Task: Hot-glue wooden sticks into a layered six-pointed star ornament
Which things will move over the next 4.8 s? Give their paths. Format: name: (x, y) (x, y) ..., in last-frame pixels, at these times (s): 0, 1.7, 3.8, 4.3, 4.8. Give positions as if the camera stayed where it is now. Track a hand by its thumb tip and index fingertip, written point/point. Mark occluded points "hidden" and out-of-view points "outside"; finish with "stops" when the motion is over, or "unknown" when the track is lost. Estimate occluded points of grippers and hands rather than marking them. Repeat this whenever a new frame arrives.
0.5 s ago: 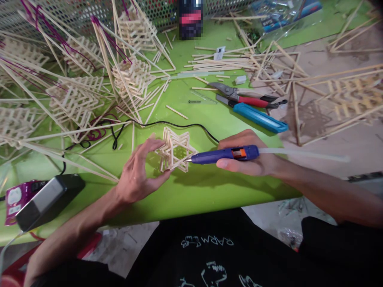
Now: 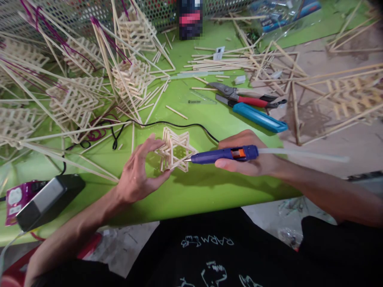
small layered wooden stick star: (177, 151) (174, 150) hidden (164, 163) hidden
blue hot glue gun: (226, 155) (234, 172) (216, 189) (216, 189) (218, 188)
right hand: (213, 164)/(230, 165) (224, 186)/(231, 167) (216, 177)/(229, 174) (218, 176)/(229, 175) (213, 187)/(227, 174)

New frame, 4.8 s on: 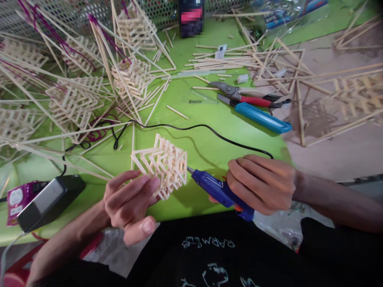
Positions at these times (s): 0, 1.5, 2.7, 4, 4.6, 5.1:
small layered wooden stick star: hidden (165, 165) (164, 166) (181, 162) stops
blue hot glue gun: (220, 191) (221, 192) (223, 192) (259, 168) (250, 163) (247, 163)
right hand: (215, 189)/(229, 176) (216, 186)/(231, 177) (217, 186)/(229, 175) (244, 189)/(242, 159) (236, 180)/(235, 156) (232, 177)/(233, 155)

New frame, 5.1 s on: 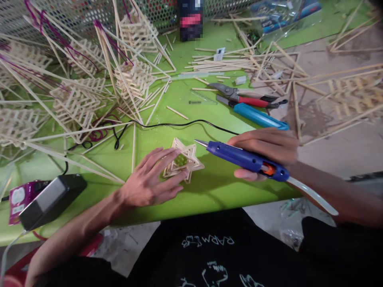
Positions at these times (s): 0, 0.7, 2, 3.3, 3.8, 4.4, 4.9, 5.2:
small layered wooden stick star: (182, 160) (182, 161) (178, 156) (175, 151) stops
blue hot glue gun: (245, 160) (242, 159) (242, 156) (238, 179) (228, 170) (224, 165) (225, 165) (224, 169)
left hand: (176, 184)/(187, 172) (175, 178)/(175, 151) (179, 182)/(162, 137) (154, 166)/(166, 164) (154, 168)/(166, 169) (156, 166)/(164, 165) (156, 165)/(161, 163) (156, 165)/(160, 160)
right hand: (231, 173)/(232, 153) (229, 171)/(231, 152) (226, 168)/(231, 150) (228, 197)/(225, 170) (214, 184)/(222, 170) (209, 176)/(222, 171) (210, 175)/(223, 171) (211, 181)/(224, 172)

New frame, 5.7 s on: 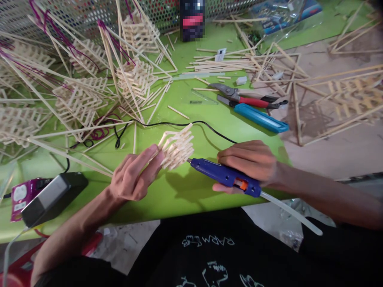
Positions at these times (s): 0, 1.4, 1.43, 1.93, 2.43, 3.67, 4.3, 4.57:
left hand: (159, 162)/(163, 158) (160, 168)/(163, 168) (160, 168)/(164, 169) (158, 166)/(165, 167) (158, 166)/(165, 170) (157, 165)/(158, 149) (159, 165)/(166, 162) unknown
right hand: (214, 187)/(221, 169) (211, 180)/(226, 168) (211, 180)/(226, 168) (212, 184)/(227, 167) (213, 185)/(227, 167) (213, 182)/(229, 166) (212, 184)/(227, 167) (216, 183)/(232, 166)

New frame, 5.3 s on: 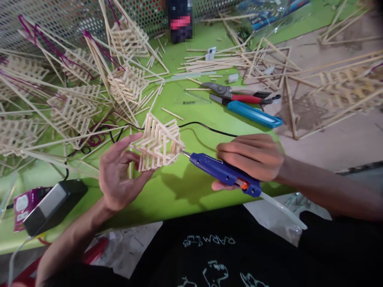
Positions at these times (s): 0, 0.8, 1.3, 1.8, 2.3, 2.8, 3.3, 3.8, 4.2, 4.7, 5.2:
small layered wooden stick star: (159, 142) (166, 151) (175, 156) (183, 162) (181, 160) stops
blue hot glue gun: (224, 171) (237, 164) (234, 118) (222, 122) (213, 125) (202, 114) (188, 110) (196, 112) (186, 103) (185, 101) (182, 106)
left hand: (154, 166)/(125, 140) (157, 167)/(140, 134) (168, 173)/(156, 143) (175, 178)/(164, 141) (175, 176)/(161, 140) (174, 176)/(160, 140) (175, 179)/(159, 138) (174, 187)/(150, 141) (172, 186)/(148, 144) (171, 182)/(149, 142) (170, 179)/(148, 143)
right hand: (218, 189)/(221, 164) (223, 184)/(221, 154) (232, 136)/(224, 124) unknown

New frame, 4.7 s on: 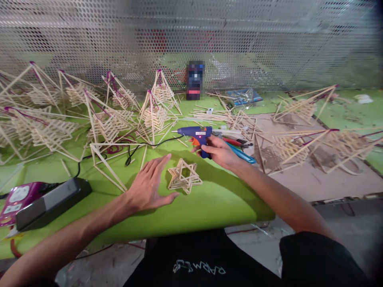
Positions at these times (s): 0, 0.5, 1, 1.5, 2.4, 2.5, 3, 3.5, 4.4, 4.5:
blue hot glue gun: (197, 134) (195, 137) (201, 145) (198, 149) (197, 157) (196, 157) (201, 147) (197, 145) (182, 136) (183, 134)
left hand: (176, 192)/(170, 155) (175, 190)/(170, 155) (175, 188)/(171, 155) (176, 204)/(184, 175) (177, 205)/(186, 174) (177, 205)/(185, 173) (177, 203)/(184, 173) (170, 203)/(180, 199) stops
right hand: (200, 149)/(196, 138) (200, 159)/(193, 138) (200, 156)/(193, 140) (198, 161)/(190, 143) (197, 167)/(188, 146) (197, 167)/(189, 146) (199, 156)/(193, 143) (196, 150)/(194, 142) (181, 142)/(184, 143) (182, 139)/(186, 142)

